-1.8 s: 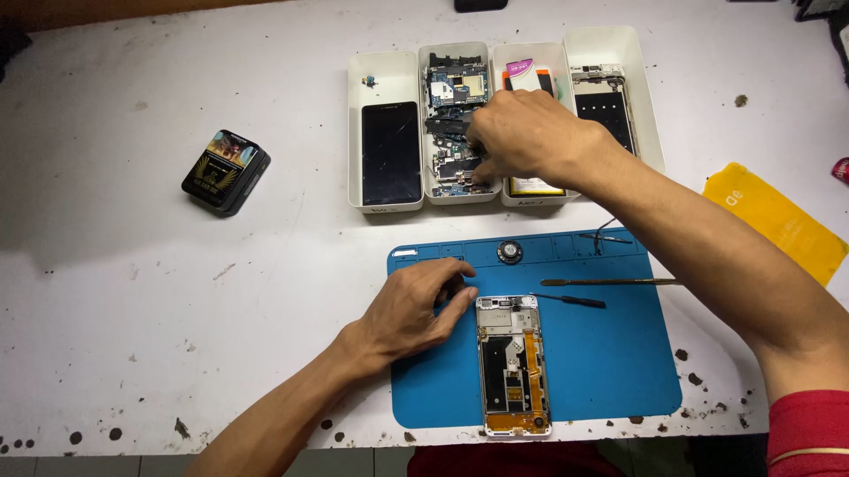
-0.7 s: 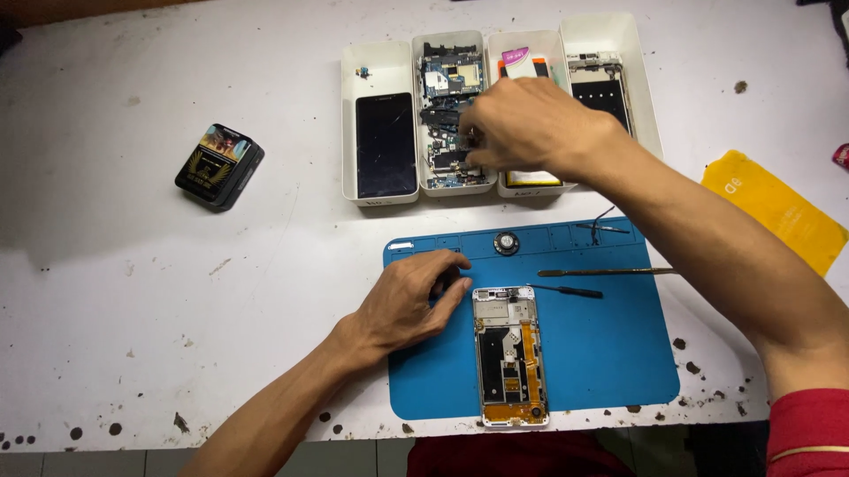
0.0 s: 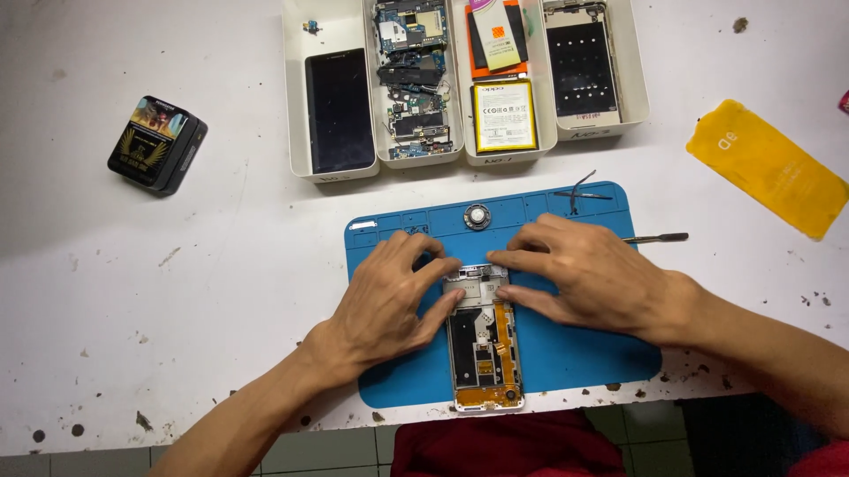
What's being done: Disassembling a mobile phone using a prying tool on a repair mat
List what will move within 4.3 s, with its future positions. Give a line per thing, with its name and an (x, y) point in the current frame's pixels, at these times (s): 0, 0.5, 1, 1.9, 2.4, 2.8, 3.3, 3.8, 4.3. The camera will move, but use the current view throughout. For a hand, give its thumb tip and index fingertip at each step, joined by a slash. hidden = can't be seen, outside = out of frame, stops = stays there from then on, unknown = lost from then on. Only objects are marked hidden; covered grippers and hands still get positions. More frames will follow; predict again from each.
left hand: (463, 292)/(456, 262) (446, 272)/(455, 263) (453, 278)/(458, 268) (457, 285)/(470, 265) (459, 286)/(469, 268) (456, 289)/(466, 276) (455, 285)/(467, 277) (452, 281)/(464, 268) (458, 286)/(469, 268)
right hand: (501, 297)/(488, 256) (489, 270)/(487, 266) (485, 264)/(489, 262) (493, 267)/(486, 264) (489, 287)/(470, 263) (488, 287)/(517, 290) (497, 274)/(510, 292) (514, 277)/(502, 266) (486, 293)/(474, 281)

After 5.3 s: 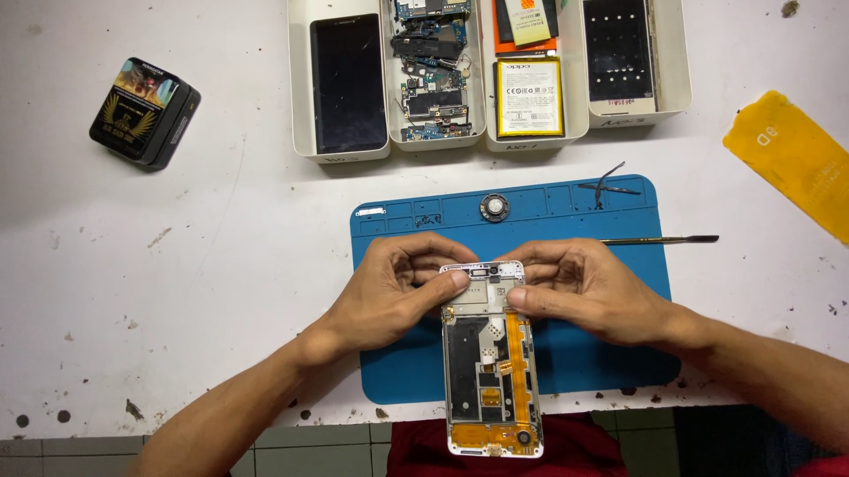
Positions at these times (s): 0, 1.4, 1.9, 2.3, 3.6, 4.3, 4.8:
opened white phone chassis with orange flex cables: (488, 356) (485, 324) (487, 327) (487, 325) (489, 292) (485, 268) (479, 254)
left hand: (466, 279)/(476, 260) (434, 238)/(455, 232) (439, 267)/(460, 245) (437, 270)/(462, 233) (445, 255)/(468, 219) (452, 273)/(460, 190) (446, 263)/(445, 178)
right hand: (510, 299)/(486, 276) (510, 283)/(495, 263) (520, 301)/(490, 247) (520, 296)/(492, 236) (537, 268)/(508, 222) (534, 289)/(508, 218) (533, 316)/(506, 234)

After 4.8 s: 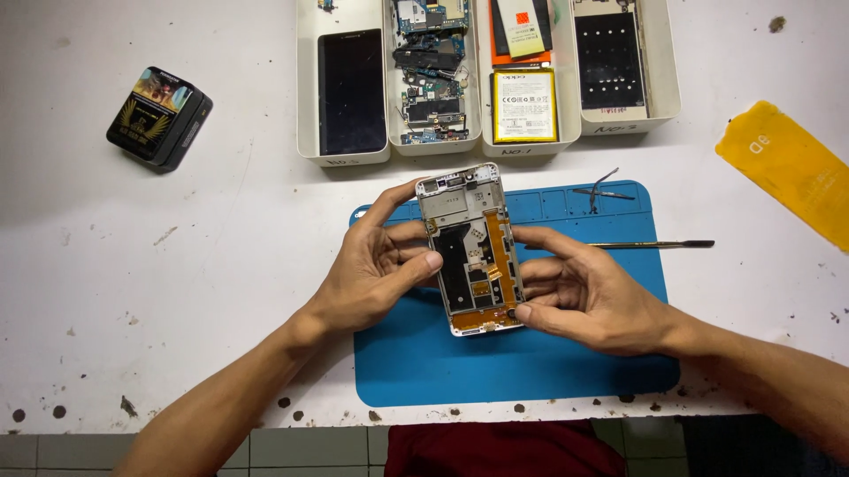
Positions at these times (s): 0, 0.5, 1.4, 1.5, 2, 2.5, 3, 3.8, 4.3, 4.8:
opened white phone chassis with orange flex cables: (472, 252) (480, 266) (483, 272) stops
left hand: (439, 259)/(439, 177) (449, 270)/(455, 185) (449, 271)/(454, 190) (450, 269)/(447, 178) (451, 273)/(453, 183) stops
right hand: (526, 315)/(500, 234) (515, 298)/(487, 251) (514, 301)/(483, 264) (514, 294)/(482, 260) (514, 292)/(480, 251) (513, 293)/(480, 252) (515, 290)/(481, 253) (513, 292)/(481, 248) (514, 293)/(481, 257) (514, 292)/(482, 259)

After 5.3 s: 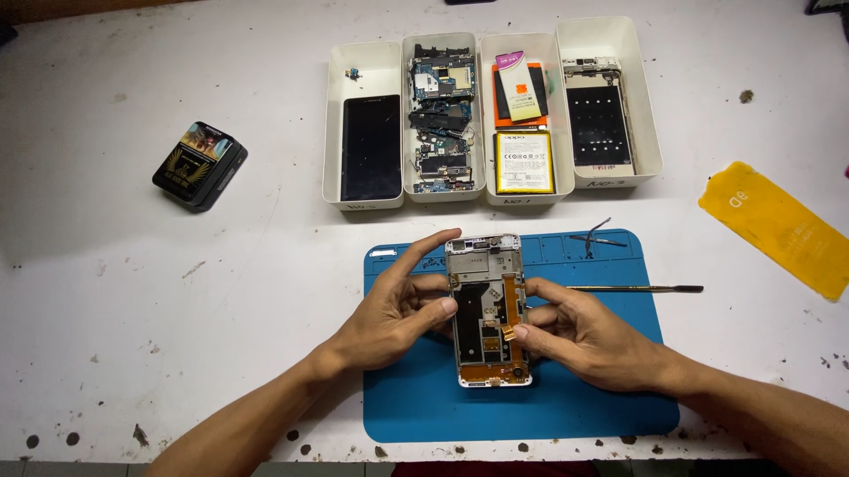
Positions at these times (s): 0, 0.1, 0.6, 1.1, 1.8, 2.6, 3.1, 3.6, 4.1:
right hand: (516, 333)/(488, 300) (516, 332)/(486, 297) (515, 331)/(487, 298) (516, 332)/(485, 293) (516, 331)/(485, 292) (516, 332)/(487, 299) (528, 311)/(485, 301) stops

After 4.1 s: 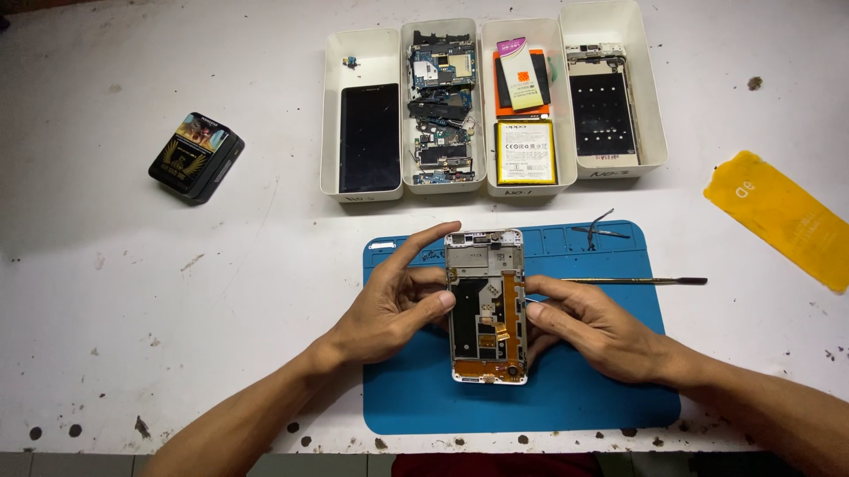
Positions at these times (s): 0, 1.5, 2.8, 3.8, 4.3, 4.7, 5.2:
left hand: (452, 296)/(460, 223) (452, 297)/(461, 225) (445, 286)/(458, 222) (446, 284)/(460, 232) (446, 286)/(460, 233) (449, 299)/(459, 252) (448, 298)/(459, 253)
right hand: (527, 306)/(482, 293) (528, 311)/(488, 294) (521, 329)/(497, 280) (516, 337)/(496, 291) (519, 337)/(496, 291) (517, 345)/(502, 310) (516, 345)/(500, 310)

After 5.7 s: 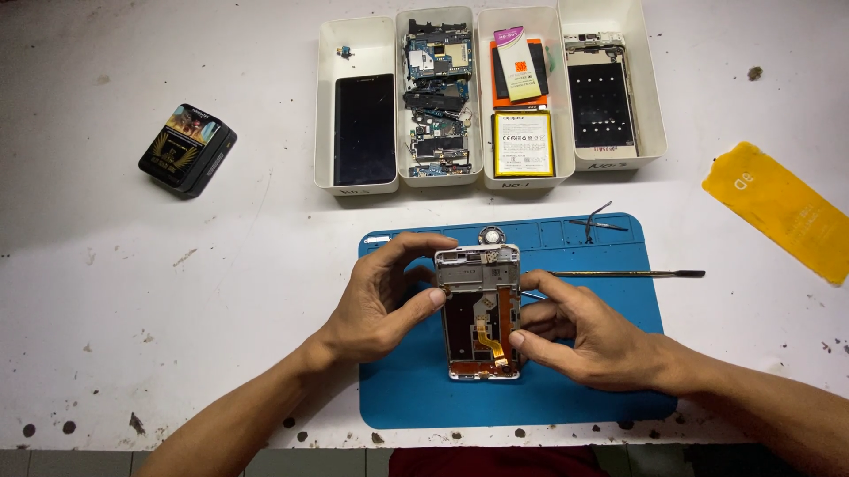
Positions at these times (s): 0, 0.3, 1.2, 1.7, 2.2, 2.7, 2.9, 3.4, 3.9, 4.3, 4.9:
left hand: (444, 292)/(454, 246) (445, 290)/(456, 246) (454, 311)/(462, 234) stops

